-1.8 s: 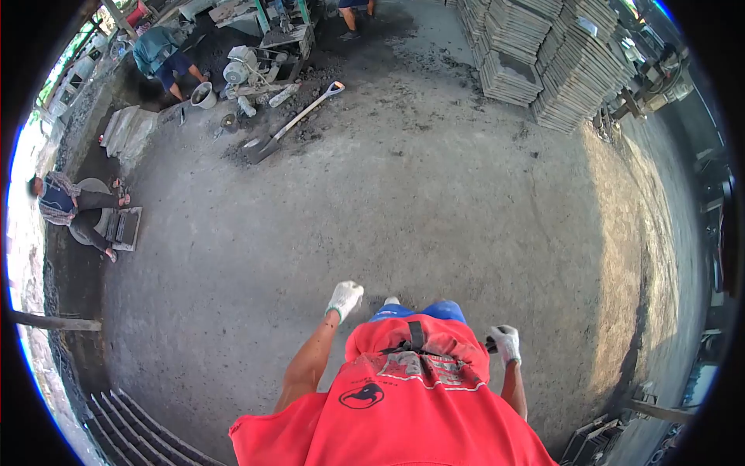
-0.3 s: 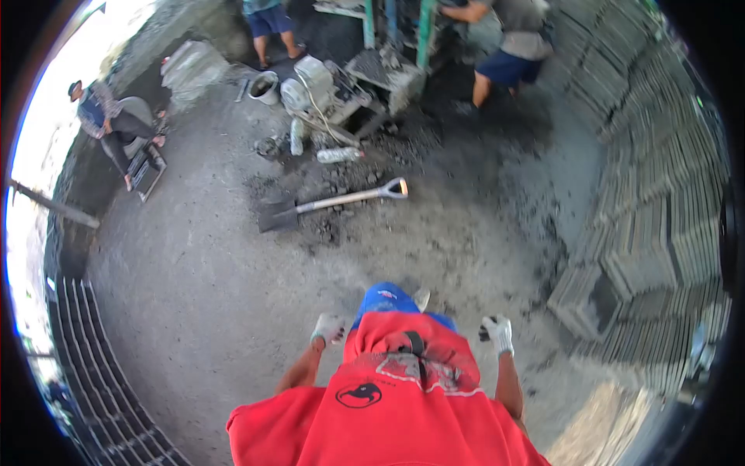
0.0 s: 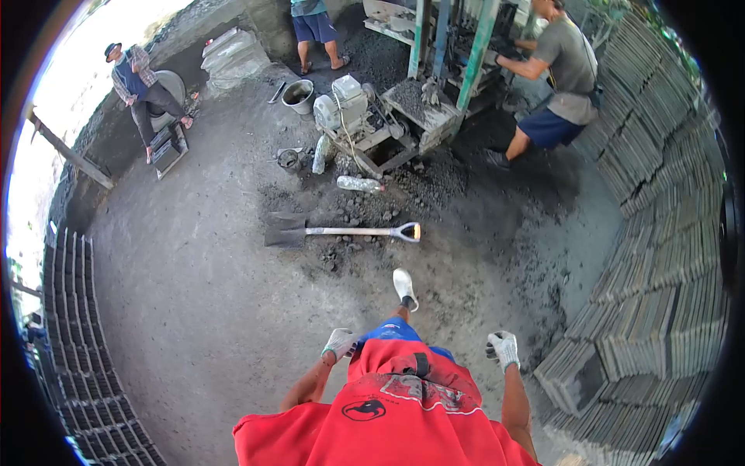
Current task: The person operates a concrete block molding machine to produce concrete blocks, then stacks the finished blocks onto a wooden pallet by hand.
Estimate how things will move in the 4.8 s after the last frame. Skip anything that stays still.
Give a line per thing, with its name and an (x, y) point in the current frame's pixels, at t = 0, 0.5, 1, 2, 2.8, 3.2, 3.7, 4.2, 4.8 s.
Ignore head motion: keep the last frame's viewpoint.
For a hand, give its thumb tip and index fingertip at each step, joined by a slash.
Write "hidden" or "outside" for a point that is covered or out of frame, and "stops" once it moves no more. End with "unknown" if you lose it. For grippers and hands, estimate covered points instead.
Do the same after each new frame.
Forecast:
shovel with D-shaped handle: (341, 232) (341, 232) (341, 232) (353, 232) (448, 211) (476, 194) (493, 227) (512, 207) (473, 190)
left hand: (357, 337)/(357, 342) (388, 252)/(388, 260) (407, 258)/(409, 268) (392, 285)/(394, 289) (467, 203)/(468, 206) (488, 183)/(487, 186) (508, 220)/(507, 225) (525, 197)/(525, 199) (473, 166)/(473, 167)
right hand: (491, 335)/(491, 336) (504, 257)/(504, 260) (497, 203)/(498, 206) (407, 216)/(410, 218) (534, 203)/(535, 204) (534, 200)/(535, 201) (562, 227)/(561, 228) (573, 208)/(573, 210) (522, 181)/(525, 183)

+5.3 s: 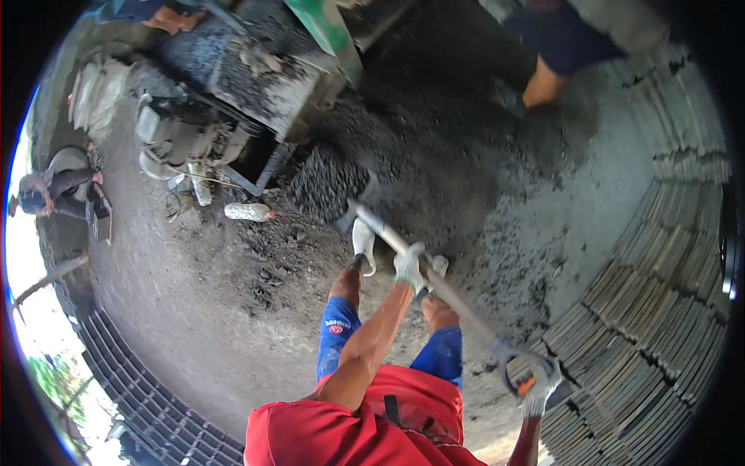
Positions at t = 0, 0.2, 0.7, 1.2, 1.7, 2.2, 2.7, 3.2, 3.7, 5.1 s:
shovel with D-shaped handle: (413, 261) (369, 287) (123, 136) (253, 201) (292, 304) (298, 262) stops
left hand: (420, 244)/(419, 247) (396, 284)/(393, 285) (122, 113)/(120, 119) (267, 180)/(270, 185) (291, 304)/(293, 301) (411, 102)/(414, 106) outside outside outside unknown
right hand: (535, 362)/(545, 354) (539, 410)/(544, 404) (311, 288)/(307, 284) (532, 341)/(540, 318) (411, 280)/(422, 247) (564, 99)/(565, 107) outside outside outside unknown

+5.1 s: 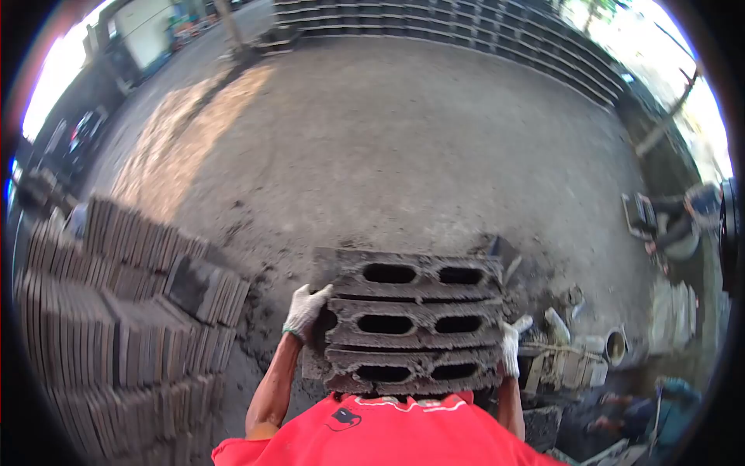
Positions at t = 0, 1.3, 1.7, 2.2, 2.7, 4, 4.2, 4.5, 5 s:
wooden pallet with three hollow concrete blocks: (410, 322) (500, 45) (535, 43) (570, 45) (602, 56) (635, 70) (636, 72) (637, 72) (631, 67)
left hand: (332, 286)/(331, 291) (483, 25)/(481, 28) (522, 28)/(520, 30) (561, 35)/(560, 36) (595, 47)/(594, 49) (629, 61)/(628, 62) (631, 62)/(630, 63) (632, 64)/(631, 65) (627, 61)/(626, 62)
right hand: (494, 320)/(490, 326) (528, 61)/(527, 64) (556, 59)/(555, 61) (585, 55)/(585, 57) (612, 65)/(612, 65) (642, 78)/(642, 78) (643, 81)/(643, 82) (642, 78)/(642, 78) (634, 69)/(633, 69)

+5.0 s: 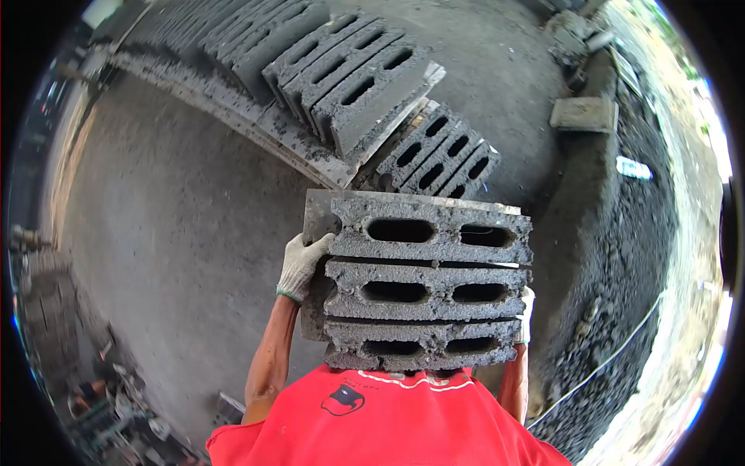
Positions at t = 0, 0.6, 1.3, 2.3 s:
wooden pallet with three hollow concrete blocks: (421, 285) (475, 182) (453, 140) (460, 162)
left hand: (331, 236)/(330, 237) (399, 193)/(398, 194) (396, 158)/(390, 159) (371, 221)/(373, 232)
right hand: (510, 284)/(505, 283) (522, 127)/(518, 132) (481, 93)/(478, 94) (521, 122)/(537, 106)

